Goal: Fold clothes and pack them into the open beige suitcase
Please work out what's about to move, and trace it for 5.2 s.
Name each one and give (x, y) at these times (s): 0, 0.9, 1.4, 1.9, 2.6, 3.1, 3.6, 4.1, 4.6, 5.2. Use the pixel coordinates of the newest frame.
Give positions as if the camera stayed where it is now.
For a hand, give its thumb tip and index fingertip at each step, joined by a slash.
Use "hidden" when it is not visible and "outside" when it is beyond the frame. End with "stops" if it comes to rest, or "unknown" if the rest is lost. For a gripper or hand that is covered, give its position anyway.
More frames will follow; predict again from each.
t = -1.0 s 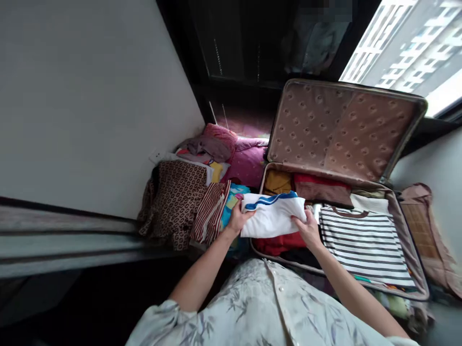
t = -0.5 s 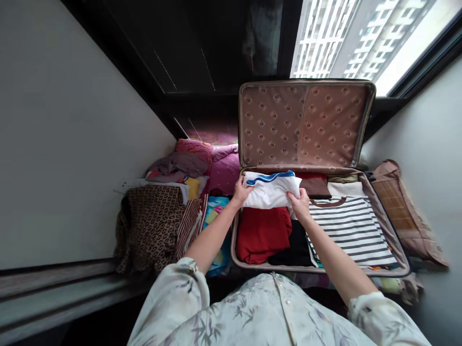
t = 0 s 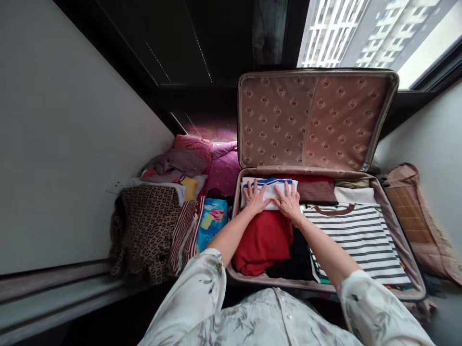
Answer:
red and white striped shirt: (186, 234) (189, 229) (188, 233) (184, 231) (274, 215) (276, 249) (279, 251) (279, 247) (274, 259) (274, 259)
turquoise floral garment: (212, 223) (212, 223) (212, 223) (212, 223) (212, 223) (212, 223) (212, 223) (212, 223) (210, 238) (193, 255)
left hand: (270, 201)/(265, 185) (183, 255)/(178, 250) (175, 258)/(180, 249) (187, 258)/(176, 248) (239, 230)/(249, 221) (251, 260)/(259, 260) (258, 262)/(264, 248) (266, 264)/(271, 240) (203, 257)/(194, 254) (173, 262)/(182, 244)
right hand: (274, 201)/(275, 187) (223, 214)/(225, 211) (184, 218)/(188, 217) unknown

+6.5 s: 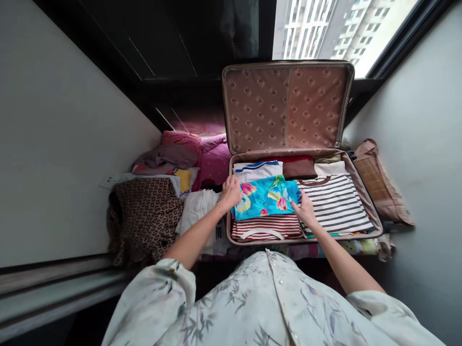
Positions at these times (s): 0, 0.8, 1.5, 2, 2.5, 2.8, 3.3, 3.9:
folded white garment: (200, 213) (200, 213) (207, 217) (200, 217) (192, 221) (207, 218) (244, 201) (266, 196)
left hand: (246, 191)/(244, 179) (245, 213)/(242, 202) (193, 225)/(186, 228) (194, 224)/(194, 219) (183, 228)/(184, 214) (198, 227)/(197, 221) (198, 215)/(191, 209) (196, 220)/(196, 209)
right hand: (291, 199)/(296, 188) (274, 202)/(275, 193) (219, 217)/(213, 214) (215, 218)/(211, 214) (199, 205)/(202, 214) (205, 214)/(210, 206) (246, 200)/(250, 196) (267, 198)/(269, 191)

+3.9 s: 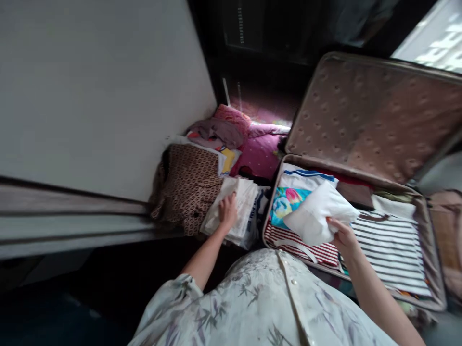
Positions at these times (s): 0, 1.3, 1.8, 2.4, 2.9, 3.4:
folded white garment: (320, 214) (388, 200) stops
folded white garment: (238, 205) (240, 203) (237, 207) (290, 225) (347, 226) (384, 226)
left hand: (231, 206)/(232, 195) (241, 203)/(235, 198) (233, 207)/(231, 199) (280, 227)/(275, 214) (347, 222)/(351, 219) (382, 219)/(388, 205)

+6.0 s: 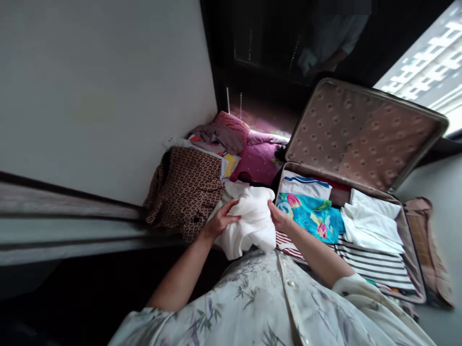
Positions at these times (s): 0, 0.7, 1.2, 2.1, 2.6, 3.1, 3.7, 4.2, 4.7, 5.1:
off-white garment: (248, 221) (313, 189) (305, 186) (308, 188) stops
white jersey with blue characters: hidden (256, 213) (256, 213) (256, 213) (258, 209) (248, 222) (267, 229) (335, 241) (387, 263) (373, 260)
left hand: (239, 216)/(240, 202) (304, 173)/(308, 167) (304, 202)/(304, 190) (237, 222)/(234, 214) (256, 228)/(249, 220) (247, 225)/(245, 212) unknown
right hand: (265, 199)/(256, 207) (334, 198)/(333, 198) (309, 200)/(313, 190) (299, 204)/(303, 193) (268, 209)/(263, 200) (268, 209)/(264, 201) (307, 206)/(287, 207) (362, 254)/(361, 246) (412, 288)/(414, 281) (379, 276)/(381, 261)

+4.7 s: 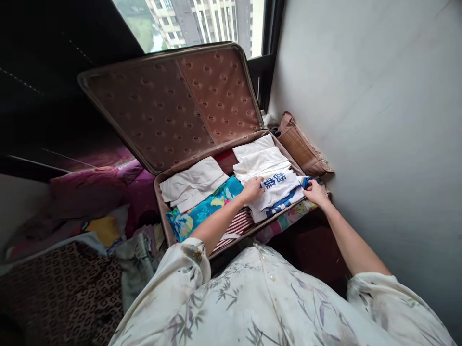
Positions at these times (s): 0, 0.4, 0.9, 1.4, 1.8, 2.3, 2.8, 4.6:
white jersey with blue characters: (278, 190) (276, 193) (273, 193) (274, 176) (264, 166) stops
pale bamboo-print garment: (137, 264) (137, 264) (137, 264) (137, 264) (137, 264) (137, 264) (144, 271) (153, 277)
left hand: (267, 188)/(265, 181) (267, 213)/(269, 197) (258, 203)/(255, 195) (255, 185)/(253, 183) (261, 181)/(257, 166) (264, 188)/(260, 175) (145, 295)/(141, 292) (138, 300)/(139, 301)
right hand: (302, 191)/(304, 183) (288, 198)/(285, 186) (288, 184)/(286, 175) (291, 160)/(292, 157) (270, 168)/(267, 156) (271, 170)/(270, 162) (247, 187)/(244, 175) (130, 253)/(130, 255)

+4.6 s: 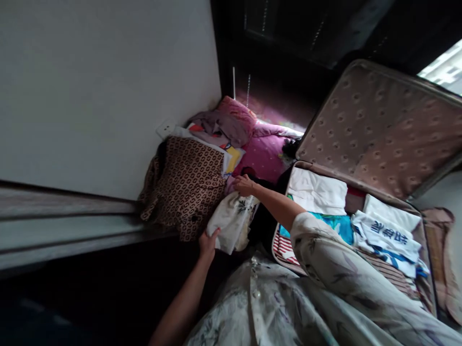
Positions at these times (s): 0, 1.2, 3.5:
pale bamboo-print garment: (232, 220) (316, 207) (318, 208)
lilac garment: (230, 184) (230, 184) (230, 215)
left hand: (219, 227)/(215, 226) (312, 217)/(316, 199) (227, 224)/(218, 213)
right hand: (241, 192)/(237, 192) (328, 217)/(335, 204) (238, 201)/(238, 196)

